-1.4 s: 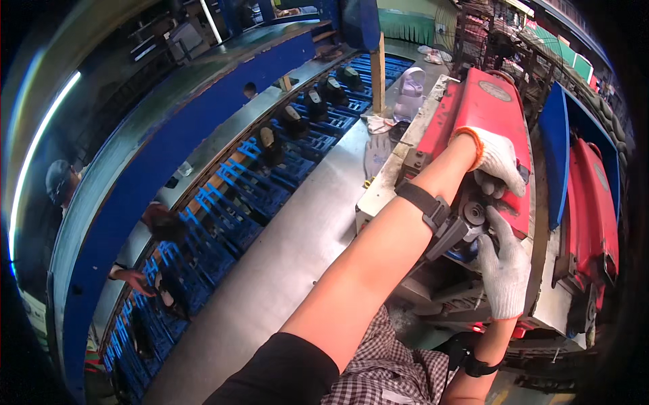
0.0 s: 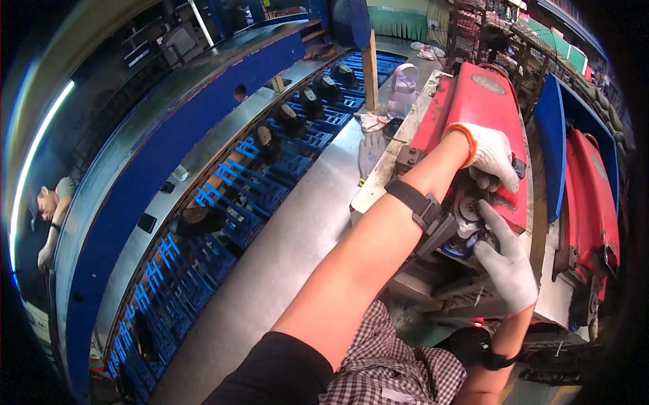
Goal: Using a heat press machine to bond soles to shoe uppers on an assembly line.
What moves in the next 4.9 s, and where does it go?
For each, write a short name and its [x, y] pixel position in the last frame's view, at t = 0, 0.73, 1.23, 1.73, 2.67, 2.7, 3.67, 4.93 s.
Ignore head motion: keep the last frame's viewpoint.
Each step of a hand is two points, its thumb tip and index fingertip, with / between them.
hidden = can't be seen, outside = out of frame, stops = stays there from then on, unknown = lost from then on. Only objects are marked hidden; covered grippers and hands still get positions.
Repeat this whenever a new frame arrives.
red heat press lid: [479, 124] [475, 141] [534, 71] [507, 59] [507, 59] [507, 59] [507, 59] hidden
cam lock lever with taped handle: [473, 221] [450, 224] stops
black shoe with olive sole: hidden hidden [474, 136] [443, 142] [243, 158] [244, 157] [270, 147] [270, 147]
black shoe with olive sole: [201, 220] [201, 220] [201, 220] [201, 220] [201, 220] [201, 220] [221, 204] [478, 136]
left hand: [514, 193]/[498, 188] [510, 133]/[514, 118] [526, 56]/[524, 20] [373, 146]/[405, 145] [253, 159]/[234, 163] [252, 160]/[234, 163] [203, 219]/[217, 202] unknown
right hand: [487, 238]/[493, 200] [430, 261]/[421, 226] [449, 139]/[477, 115] [476, 166]/[463, 125] [511, 244]/[519, 227] [512, 244]/[519, 227] [509, 235]/[512, 214] [476, 144]/[490, 126]

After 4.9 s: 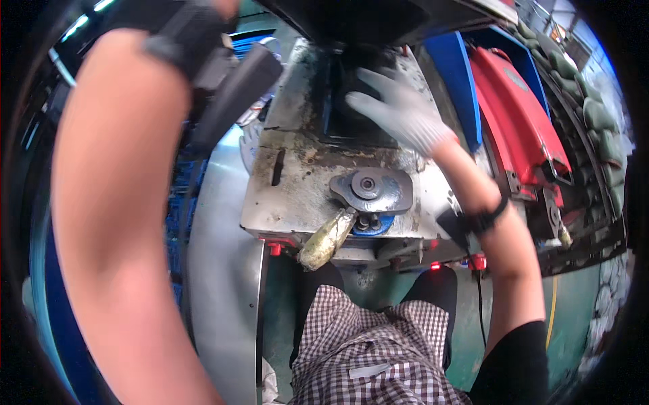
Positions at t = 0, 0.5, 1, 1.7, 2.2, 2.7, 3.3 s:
red heat press lid: hidden [373, 83] [355, 79] [376, 75] [375, 74] [366, 82] [370, 74]
cam lock lever with taped handle: [352, 208] [352, 208] [368, 210] [397, 194] stops
right hand: [356, 102]/[371, 74] [338, 266]/[309, 242] [379, 235]/[347, 232] [416, 215]/[419, 181] stops

